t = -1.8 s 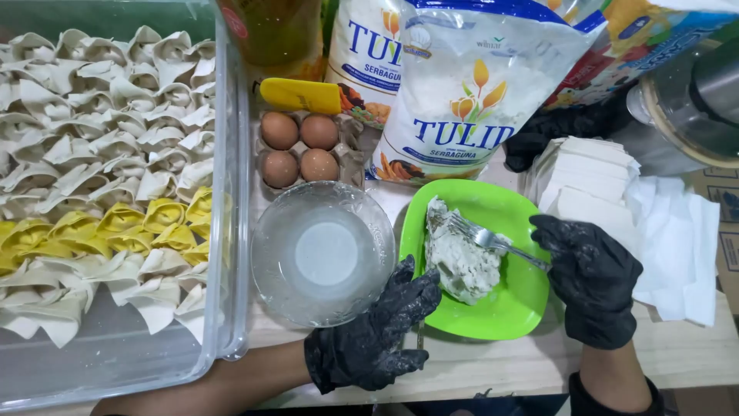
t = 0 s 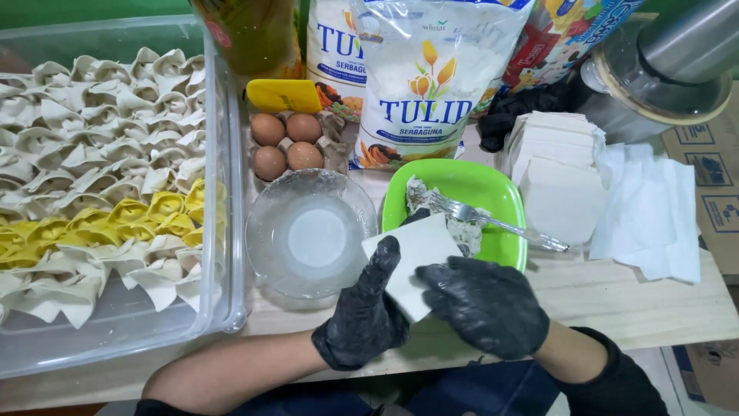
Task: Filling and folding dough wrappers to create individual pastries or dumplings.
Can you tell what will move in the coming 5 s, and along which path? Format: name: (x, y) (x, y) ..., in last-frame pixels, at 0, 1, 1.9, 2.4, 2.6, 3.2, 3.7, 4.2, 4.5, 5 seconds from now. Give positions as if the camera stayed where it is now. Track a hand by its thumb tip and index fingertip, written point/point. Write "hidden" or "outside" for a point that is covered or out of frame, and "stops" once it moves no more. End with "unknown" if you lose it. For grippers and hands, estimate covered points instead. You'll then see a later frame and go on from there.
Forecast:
metal fork: (497, 223) (552, 217) (508, 195) (499, 186) (498, 184) (505, 174) (527, 180) (510, 187) (529, 183) (495, 197)
square white dough wrapper: (416, 263) (395, 244) (398, 243) (403, 245) stops
left hand: (397, 270)/(417, 230) (390, 240)/(382, 206) (394, 234)/(386, 198) (400, 247)/(398, 213) (403, 306)/(399, 233) (402, 289)/(395, 232) (404, 291)/(395, 233) (404, 305)/(392, 228) (405, 286)/(400, 237) (413, 294)/(404, 232)
right hand: (463, 301)/(447, 274) (549, 210)/(556, 222) (507, 197)/(495, 187) (493, 197)/(454, 186) (486, 201)/(458, 187) (472, 206)/(465, 187) (490, 194)/(483, 185) (508, 183)/(489, 189) (470, 204)/(496, 195) (454, 206)/(447, 196)

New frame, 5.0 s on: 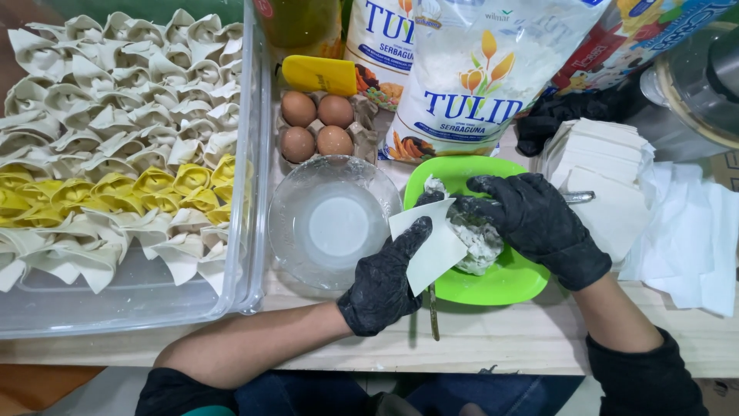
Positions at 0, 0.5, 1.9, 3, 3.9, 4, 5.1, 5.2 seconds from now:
metal fork: (525, 205) (532, 200) (530, 193) (581, 188) (536, 184) (535, 182) (526, 204) (504, 229)
square white dough wrapper: (427, 245) (430, 245) (427, 243) (430, 243) (423, 239) (423, 239) (419, 231) (420, 230)
small dollop of pale filling: hidden hidden hidden hidden hidden hidden (479, 199) (451, 226)
left hand: (428, 294)/(425, 230) (422, 298)/(417, 230) (419, 287)/(420, 228) (426, 280)/(424, 226) (420, 248)/(416, 209) (420, 250)/(414, 211) (429, 272)/(413, 210) (428, 276)/(410, 212)
right hand: (481, 210)/(475, 199) (486, 223)/(492, 203) (525, 214)/(487, 194) (524, 201)/(523, 201) (493, 205)/(490, 194) (492, 204)/(490, 190) (507, 202)/(507, 200) (482, 227)/(486, 226)

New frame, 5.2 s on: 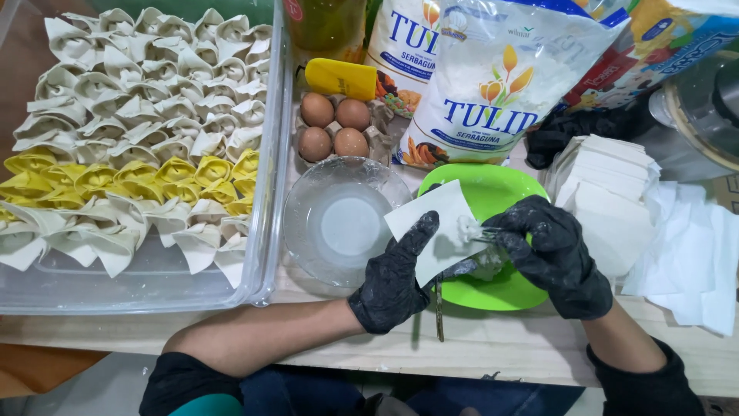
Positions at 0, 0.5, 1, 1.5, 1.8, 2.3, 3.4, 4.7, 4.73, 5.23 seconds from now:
metal fork: (520, 236) (501, 244) (508, 248) (505, 247) (504, 253) (534, 237) (545, 208) (543, 219) (544, 220) (560, 229)
square white dough wrapper: (436, 232) (443, 225) (447, 231) (444, 230) (437, 220) (440, 225) (428, 214) (425, 218) stops
small dollop of pale filling: (466, 230) (448, 239) (453, 242) (449, 240) (442, 230) (445, 230) (427, 221) (433, 219) stops
left hand: (443, 277)/(426, 215) (452, 252)/(448, 234) (456, 253)/(449, 228) (455, 249)/(448, 216) (451, 241)/(446, 209) (433, 248)/(445, 216) (416, 272)/(436, 226) (432, 220)/(417, 213) (432, 218)/(417, 214) (420, 221)/(417, 203)
right hand: (497, 233)/(502, 232) (475, 238)/(470, 230) (481, 248)/(479, 239) (484, 250)/(472, 237) (495, 260)/(475, 239) (521, 234)/(503, 203) (528, 215)/(495, 187) (486, 219)/(495, 205) (486, 221)/(493, 205) (517, 228)/(511, 207)

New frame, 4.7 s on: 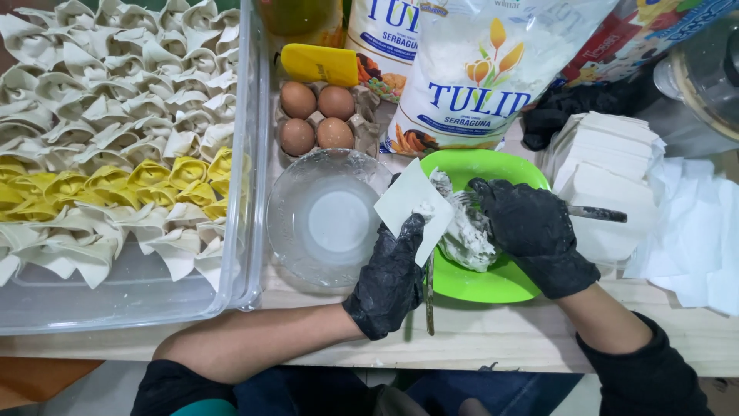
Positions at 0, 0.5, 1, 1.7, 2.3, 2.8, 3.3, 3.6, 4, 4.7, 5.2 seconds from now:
metal fork: (540, 207) (557, 215) (562, 217) (531, 217) (530, 221) (535, 218) (529, 227) (538, 196) (512, 222) (547, 197) (548, 227)
square white dough wrapper: (415, 211) (416, 212) (415, 211) (421, 213) (429, 223) (433, 224) (435, 225) (428, 216) (437, 220) (423, 214) (425, 216)
small dollop of pale filling: (424, 210) (425, 212) (424, 210) (431, 218) (440, 233) (440, 230) (435, 231) (462, 190) (445, 223) (422, 223) (423, 220)
left hand: (421, 212)/(407, 206) (409, 215)/(407, 195) (416, 241)/(413, 211) (431, 254)/(407, 214) (438, 233)/(441, 200) (433, 228)/(438, 204) (439, 240)/(443, 207) (423, 228)/(430, 189) (425, 224)/(428, 195) (423, 217)/(420, 189) (418, 234)/(415, 202)
right hand: (481, 210)/(488, 192) (513, 217)/(506, 195) (529, 218)/(508, 190) (512, 219)/(499, 207) (481, 245)/(459, 225) (489, 240)/(467, 213) (507, 237)/(489, 224) (537, 192)/(520, 177) (507, 210)/(488, 203) (545, 194)/(535, 187) (485, 225)/(478, 193)

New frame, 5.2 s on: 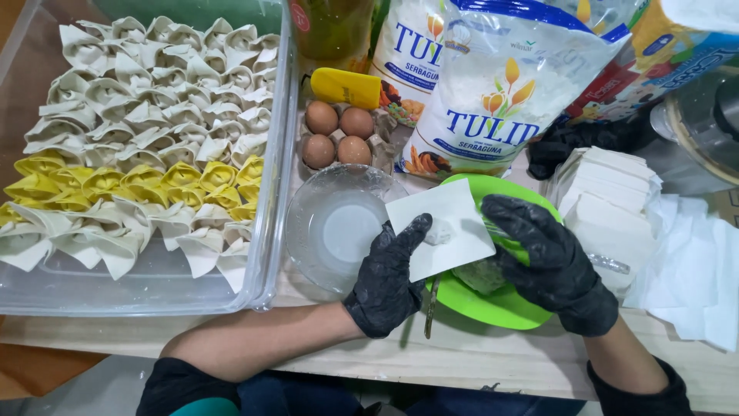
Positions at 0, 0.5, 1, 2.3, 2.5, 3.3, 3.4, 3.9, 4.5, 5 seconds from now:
square white dough wrapper: (440, 229) (450, 243) (451, 247) (345, 220) (343, 217) (378, 243) (375, 245) (371, 242) (350, 228) (346, 221)
small dollop of pale filling: (438, 232) (450, 246) (446, 255) (351, 225) (348, 223) (378, 254) (377, 254) (372, 252) (355, 238) (352, 230)
left hand: (432, 245)/(431, 214) (478, 216)/(465, 223) (434, 278)/(433, 222) (341, 221)/(341, 207) (335, 221)/(341, 209) (358, 262)/(364, 240) (359, 257)/(362, 237) (366, 287)/(357, 244) (338, 244)/(339, 216) (331, 230)/(346, 209)
right hand: (496, 241)/(492, 209) (483, 268)/(467, 255) (492, 294)/(470, 274) (407, 231)/(397, 205) (396, 234)/(385, 197) (440, 240)/(408, 214) (431, 244)/(405, 226) (428, 256)/(396, 241) (426, 250)/(397, 244) (416, 259)/(413, 244)

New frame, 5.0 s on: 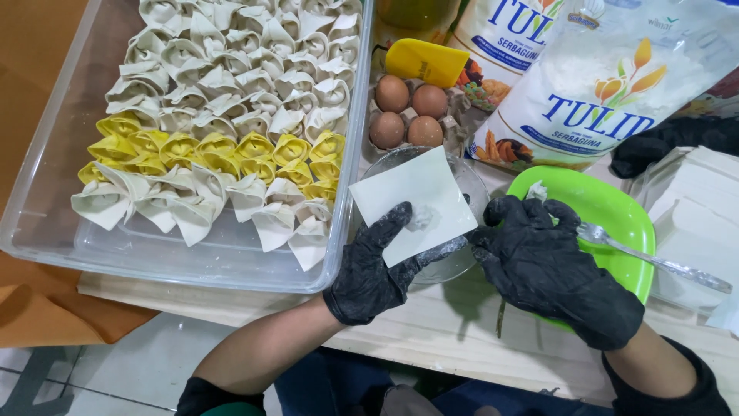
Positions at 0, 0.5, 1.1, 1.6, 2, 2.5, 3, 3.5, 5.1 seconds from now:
square white dough wrapper: (415, 207) (423, 218) (409, 204) (419, 211) (427, 216) (424, 215) (409, 200) (410, 199) (415, 205)
small dollop of pale filling: (420, 217) (429, 228) (416, 214) (425, 222) (434, 226) (429, 225) (414, 208) (412, 209) (425, 211)
left hand: (401, 216)/(412, 194) (425, 266)/(410, 211) (423, 253)/(390, 205) (396, 206)/(427, 191) (427, 266)/(410, 211) (419, 245)/(408, 201) (384, 200)/(400, 180) (378, 199)/(403, 178) (423, 261)/(400, 213)
right hand: (487, 253)/(482, 237) (500, 244)/(469, 215) (488, 276)/(437, 229) (485, 256)/(462, 232) (504, 237)/(482, 194) (465, 300)/(438, 255) (496, 244)/(477, 212) (484, 242)/(465, 215) (463, 290)/(422, 251)

